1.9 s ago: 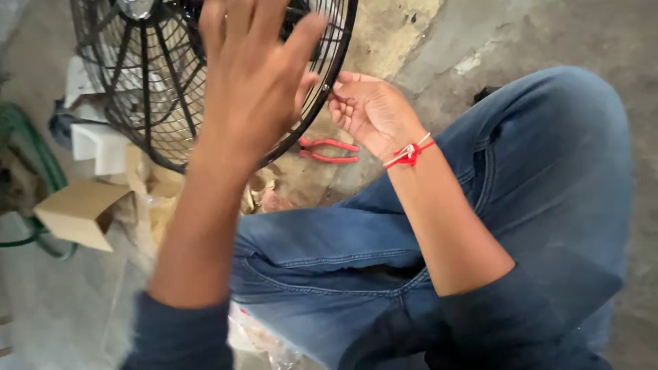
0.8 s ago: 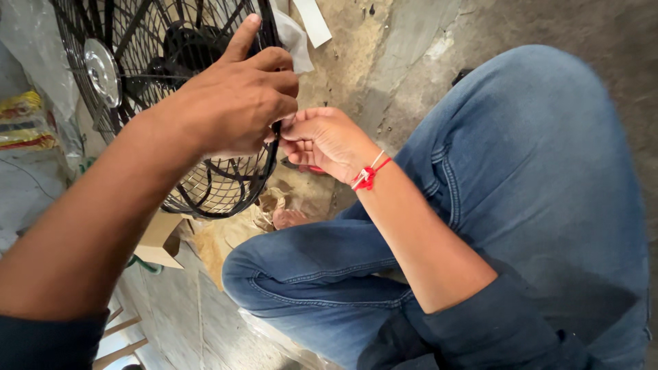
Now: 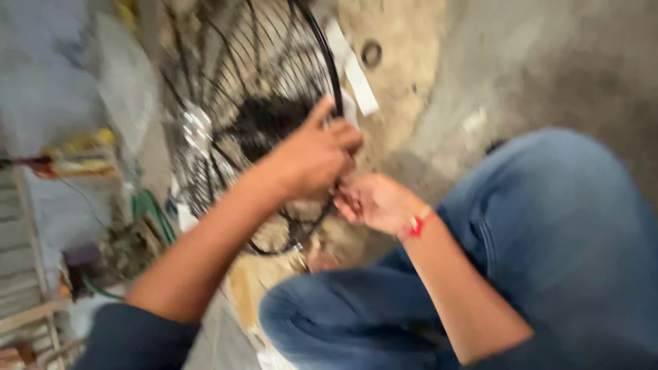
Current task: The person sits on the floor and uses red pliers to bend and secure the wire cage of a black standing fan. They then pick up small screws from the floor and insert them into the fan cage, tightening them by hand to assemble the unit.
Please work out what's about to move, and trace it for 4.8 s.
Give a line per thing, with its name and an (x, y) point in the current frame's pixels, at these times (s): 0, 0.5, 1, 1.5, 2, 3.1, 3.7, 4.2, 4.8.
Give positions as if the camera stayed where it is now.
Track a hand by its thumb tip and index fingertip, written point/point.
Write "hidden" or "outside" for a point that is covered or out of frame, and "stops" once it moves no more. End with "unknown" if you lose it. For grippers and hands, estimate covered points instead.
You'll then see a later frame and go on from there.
black wire-cage fan: (262, 128) (250, 138) (261, 134) (261, 132) (262, 128) (263, 136) (228, 154) (235, 142) (223, 167)
left hand: (330, 183)/(334, 179) (326, 194)/(333, 187) (331, 190)/(339, 185) (332, 188)/(341, 183) (334, 186)/(343, 182) (331, 191)/(343, 186) (314, 207)/(319, 158) (242, 259)/(237, 253) (221, 240)/(206, 244)
right hand: (347, 183)/(341, 191) (341, 195)/(345, 199) (343, 192)/(343, 199) (344, 192)/(343, 200) (345, 190)/(343, 199) (347, 192)/(348, 202) (375, 145)/(372, 173) (332, 59)/(334, 71) (355, 65)/(366, 78)

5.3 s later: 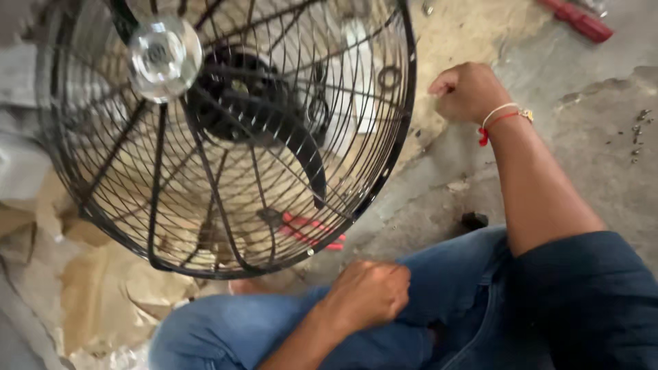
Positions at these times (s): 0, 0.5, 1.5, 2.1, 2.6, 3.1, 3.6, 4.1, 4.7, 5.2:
small silver screw: hidden hidden hidden hidden (421, 230) (416, 238) (415, 246) (427, 170) (424, 143) (425, 143)
left hand: (412, 289)/(402, 290) (403, 253)/(388, 252) (407, 251)/(393, 247) (403, 245)/(393, 230) (396, 237)/(405, 226) (393, 241)/(398, 235) (400, 246)/(404, 251) (386, 208)/(390, 198) (387, 206)/(389, 188) (384, 210)/(387, 180)
right hand: (442, 100)/(436, 94) (404, 121)/(415, 122) (432, 109)/(427, 109) (421, 115)/(428, 120) (422, 249)/(402, 233) (420, 253)/(401, 237) (412, 255)/(409, 242) (415, 180)/(413, 174) (406, 150)/(396, 150) (403, 157)/(390, 155)

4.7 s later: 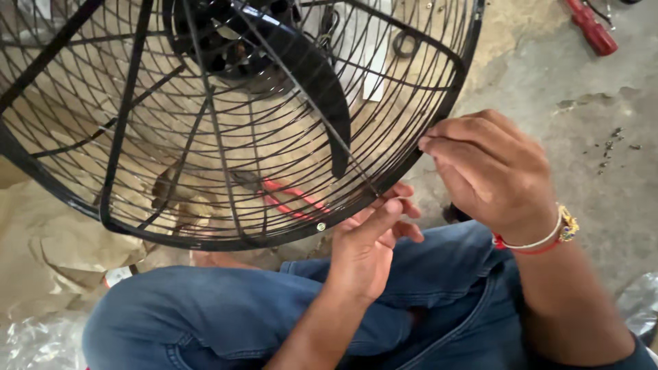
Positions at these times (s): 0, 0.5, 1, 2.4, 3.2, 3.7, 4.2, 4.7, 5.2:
black wire-cage fan: (228, 51) (228, 51) (228, 51) (225, 70) (222, 51) (232, 27) stops
small silver screw: (423, 140) (421, 142) (420, 143) hidden hidden (362, 146) stops
left hand: (393, 204)/(395, 183) (392, 209)/(398, 175) (413, 219)/(414, 164) (410, 166)/(409, 175) (403, 167)/(405, 179) (408, 292)/(404, 274) (349, 267)/(343, 246) (368, 274)/(362, 256) (398, 273)/(404, 255)
right hand: (436, 145)/(430, 142) (428, 152)/(419, 147) (429, 142)/(430, 136) (429, 153)/(429, 138) (421, 151)/(427, 134) (494, 107)/(498, 95) (639, 182)/(636, 177) (602, 193)/(604, 193) (561, 186)/(552, 184)

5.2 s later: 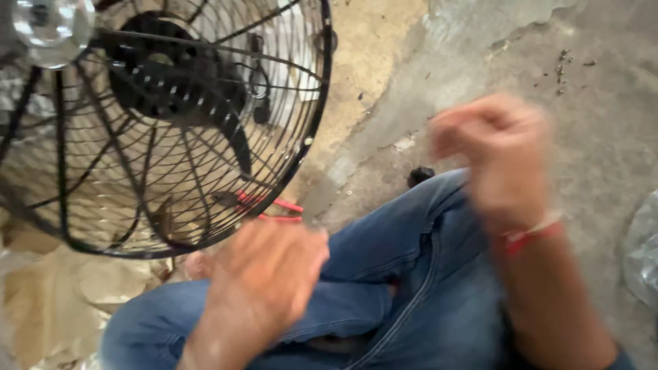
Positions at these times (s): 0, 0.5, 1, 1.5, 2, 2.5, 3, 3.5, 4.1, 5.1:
black wire-cage fan: (152, 77) (137, 80) (128, 71) (129, 68) (126, 68) (127, 66) (126, 65) (126, 69) (125, 69) (136, 67)
left hand: (321, 255)/(317, 238) (296, 176)/(305, 143) (298, 177)/(307, 143) (301, 177)/(310, 144) stops
right hand: (462, 123)/(454, 125) (324, 135)/(311, 133) (323, 142)/(317, 139) (318, 137)/(307, 148) (320, 137)/(311, 149) (318, 138)/(311, 148) (318, 143)/(310, 147) (320, 143)/(307, 138) (323, 141)/(314, 140) (321, 137)/(313, 128)

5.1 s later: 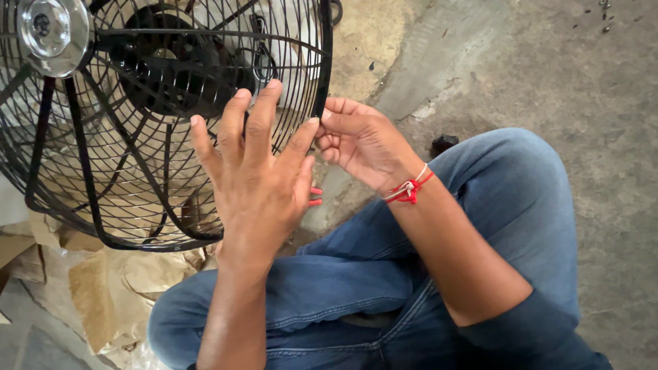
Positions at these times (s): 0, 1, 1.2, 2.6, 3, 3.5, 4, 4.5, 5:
black wire-cage fan: (149, 70) (153, 69) (151, 67) (140, 81) (166, 108) stops
left hand: (310, 159)/(312, 123) (311, 157)/(313, 122) (312, 157)/(312, 124) (239, 245)/(235, 206) (331, 278)/(318, 243) (363, 246)/(352, 214) (339, 176)/(341, 161) (354, 186)/(344, 154) (353, 191)/(348, 162)
right hand: (325, 114)/(317, 105) (331, 108)/(318, 106) (327, 105)/(313, 108) (336, 48)/(345, 57) (380, 38)/(369, 35) (338, 86)/(340, 80) (357, 117)/(351, 115) (352, 119)/(352, 123) (351, 114)/(346, 97)

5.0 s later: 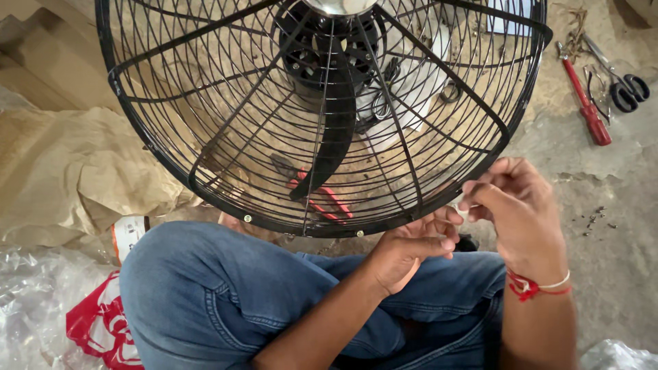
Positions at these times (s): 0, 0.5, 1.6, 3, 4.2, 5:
black wire-cage fan: (324, 60) (324, 60) (324, 60) (326, 44) (325, 29) (326, 26)
small silver screw: (462, 194) hidden (428, 182) hidden hidden hidden
left hand: (448, 245)/(454, 219) (445, 245)/(448, 225) (435, 237)/(440, 219) (448, 229)/(482, 190) (441, 217)/(477, 190) (435, 220)/(479, 190)
right hand: (478, 187)/(483, 173) (465, 187)/(467, 173) (593, 253)/(599, 246) (445, 199)/(439, 199) (452, 193)/(446, 190) (423, 203)/(411, 196)

